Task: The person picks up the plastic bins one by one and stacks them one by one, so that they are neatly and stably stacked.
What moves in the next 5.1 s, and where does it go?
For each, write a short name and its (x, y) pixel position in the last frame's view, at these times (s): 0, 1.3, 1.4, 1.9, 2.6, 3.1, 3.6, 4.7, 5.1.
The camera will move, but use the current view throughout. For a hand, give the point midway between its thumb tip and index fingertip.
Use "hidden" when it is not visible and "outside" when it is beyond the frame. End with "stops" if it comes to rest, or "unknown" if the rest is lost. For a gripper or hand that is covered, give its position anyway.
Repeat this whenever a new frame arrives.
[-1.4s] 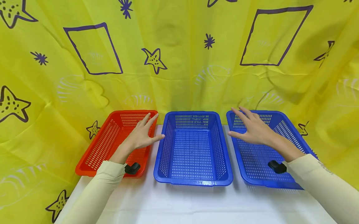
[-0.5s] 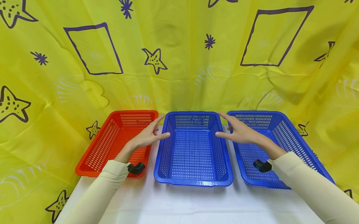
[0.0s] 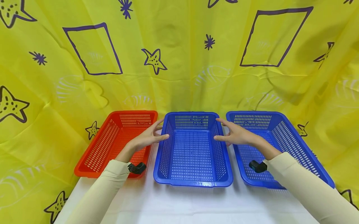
blue plastic basket: (192, 149) (192, 149) (192, 149) (192, 149) (192, 149) (191, 147) (189, 143) (182, 137) (173, 136)
left hand: (169, 127) (167, 136) (167, 136) (167, 136) (166, 136) (164, 134) (161, 129) (153, 123) (144, 122)
right hand: (218, 128) (222, 137) (222, 137) (221, 137) (222, 135) (223, 132) (223, 127) (218, 121) (208, 120)

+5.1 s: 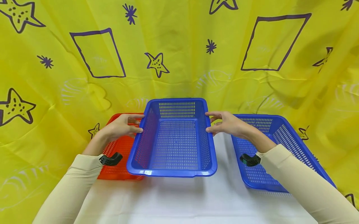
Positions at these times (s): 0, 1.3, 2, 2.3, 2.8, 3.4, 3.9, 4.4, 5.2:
blue plastic basket: (174, 138) (149, 136) (128, 135) (121, 135) (118, 136) (120, 140) (121, 143) (122, 144) (123, 146)
left hand: (146, 124) (124, 122) (103, 120) (96, 121) (93, 121) (98, 125) (99, 129) (100, 131) (101, 134)
right hand: (209, 122) (185, 119) (163, 119) (155, 119) (151, 121) (151, 126) (152, 129) (152, 131) (154, 133)

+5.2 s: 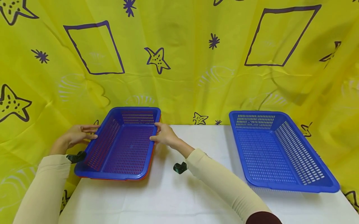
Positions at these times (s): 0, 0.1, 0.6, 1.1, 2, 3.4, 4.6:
blue plastic basket: (123, 144) (124, 144) (123, 144) (124, 145) (123, 145) (124, 145) (143, 147)
red plastic basket: (123, 146) (123, 146) (123, 146) (123, 146) (124, 147) (125, 147) (143, 149)
left hand: (101, 132) (101, 132) (99, 130) (99, 132) (101, 134) (103, 134) (120, 138)
right hand: (155, 131) (155, 131) (154, 129) (154, 129) (155, 132) (155, 132) (176, 134)

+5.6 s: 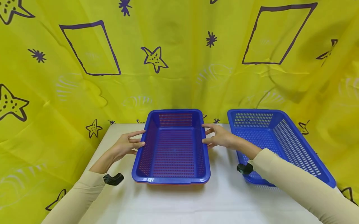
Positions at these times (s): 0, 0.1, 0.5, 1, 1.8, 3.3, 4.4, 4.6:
blue plastic basket: (173, 147) (176, 147) (187, 147) stops
red plastic basket: (173, 149) (176, 149) (187, 149) stops
left hand: (147, 137) (150, 137) (160, 137) (161, 137) (159, 129) (197, 101) (244, 118) (243, 121)
right hand: (205, 134) (208, 134) (219, 134) (221, 134) (226, 121) (274, 107) (310, 116) (310, 120)

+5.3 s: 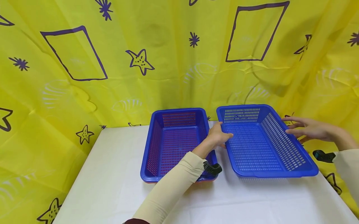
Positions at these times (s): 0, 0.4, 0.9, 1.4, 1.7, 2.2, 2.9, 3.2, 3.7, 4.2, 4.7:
blue plastic basket: (259, 141) (261, 141) (261, 141) (261, 142) (261, 142) (261, 140) (267, 131) (270, 129) (266, 129) (252, 128) (237, 128)
left hand: (230, 128) (231, 133) (232, 133) (232, 133) (231, 133) (230, 131) (230, 119) (232, 116) (228, 116) (215, 115) (199, 116)
right hand: (288, 125) (288, 126) (288, 127) (289, 127) (289, 128) (290, 126) (299, 113) (303, 110) (297, 110) (286, 109) (272, 109)

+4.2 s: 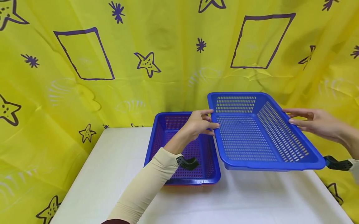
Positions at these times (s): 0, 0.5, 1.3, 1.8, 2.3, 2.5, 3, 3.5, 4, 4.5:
blue plastic basket: (256, 133) (241, 132) (210, 133) (192, 135) (186, 136) (185, 137) (184, 141) (183, 144) (182, 145) (182, 147)
left hand: (219, 119) (203, 119) (174, 123) (157, 125) (152, 126) (152, 127) (153, 131) (154, 134) stops
right hand: (289, 116) (275, 116) (244, 116) (227, 117) (221, 118) (220, 120) (217, 125) (216, 129) (215, 131) (214, 132)

